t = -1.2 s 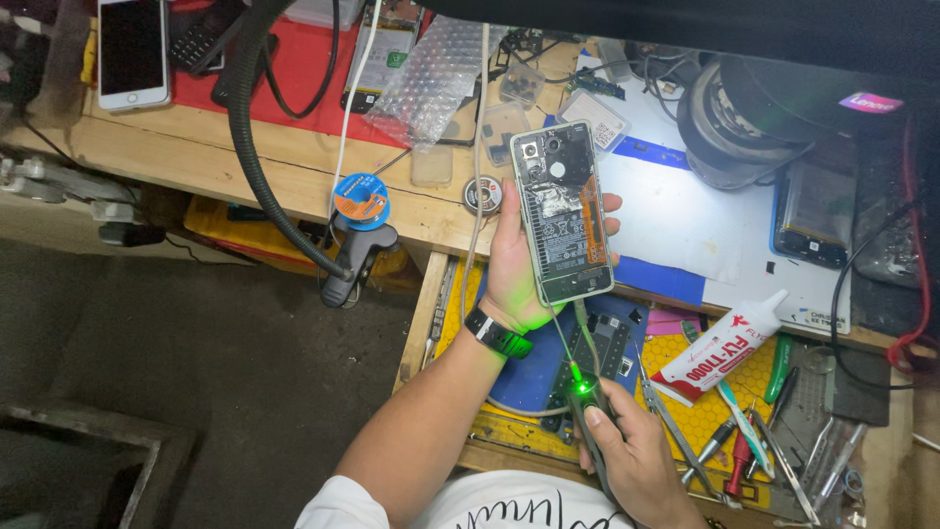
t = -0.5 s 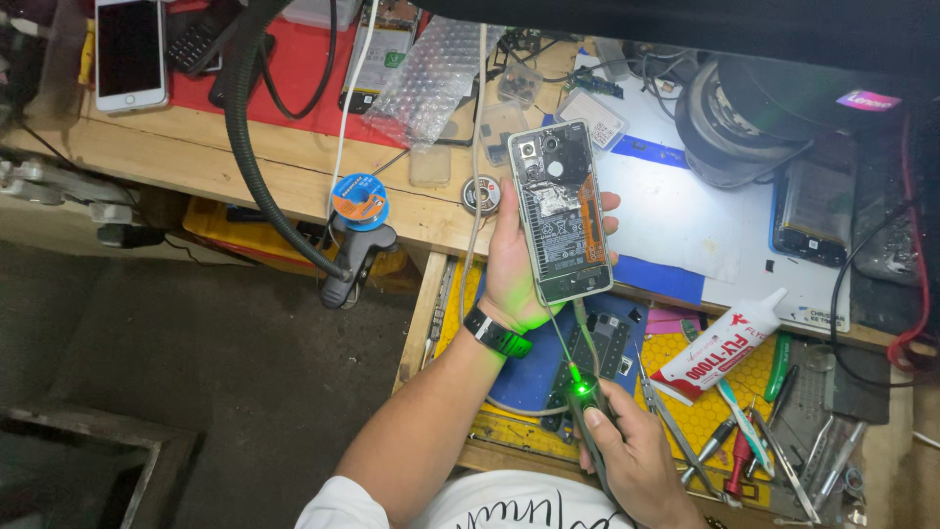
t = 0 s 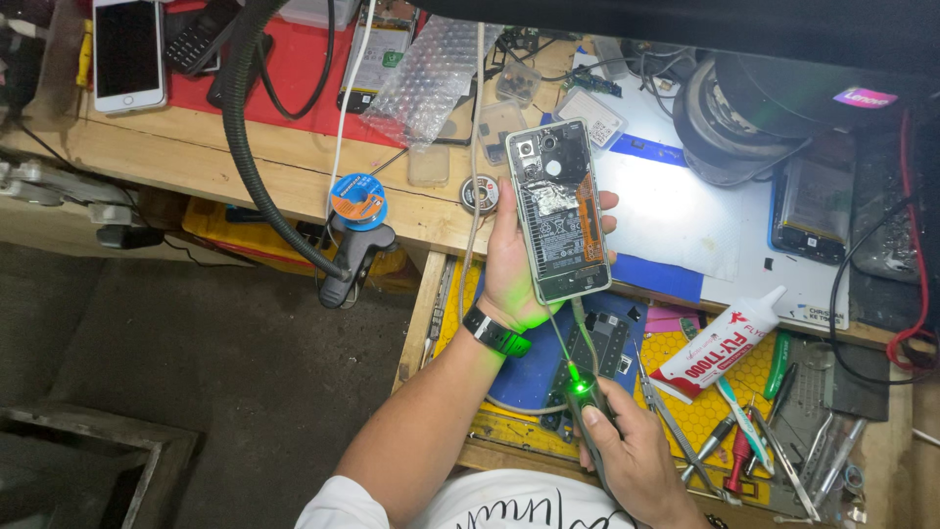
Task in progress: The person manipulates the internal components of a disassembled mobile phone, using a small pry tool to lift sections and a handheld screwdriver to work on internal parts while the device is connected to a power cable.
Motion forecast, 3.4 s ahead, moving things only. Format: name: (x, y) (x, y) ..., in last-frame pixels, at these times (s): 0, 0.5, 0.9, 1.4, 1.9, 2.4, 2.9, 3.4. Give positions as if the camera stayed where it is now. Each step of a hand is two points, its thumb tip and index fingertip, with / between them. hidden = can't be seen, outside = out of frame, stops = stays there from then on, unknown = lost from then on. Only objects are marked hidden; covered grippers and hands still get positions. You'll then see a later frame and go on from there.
electric screwdriver tool with green light: (586, 410) (585, 409) (584, 407) (585, 406) (585, 402) (592, 377) (609, 408) (619, 414)
right hand: (586, 412)/(573, 392) (584, 410)/(571, 393) (584, 409)/(571, 392) (584, 407)/(572, 389) (587, 403)/(573, 387) (597, 379)/(578, 362) (613, 409)/(594, 385) (627, 418)/(607, 396)

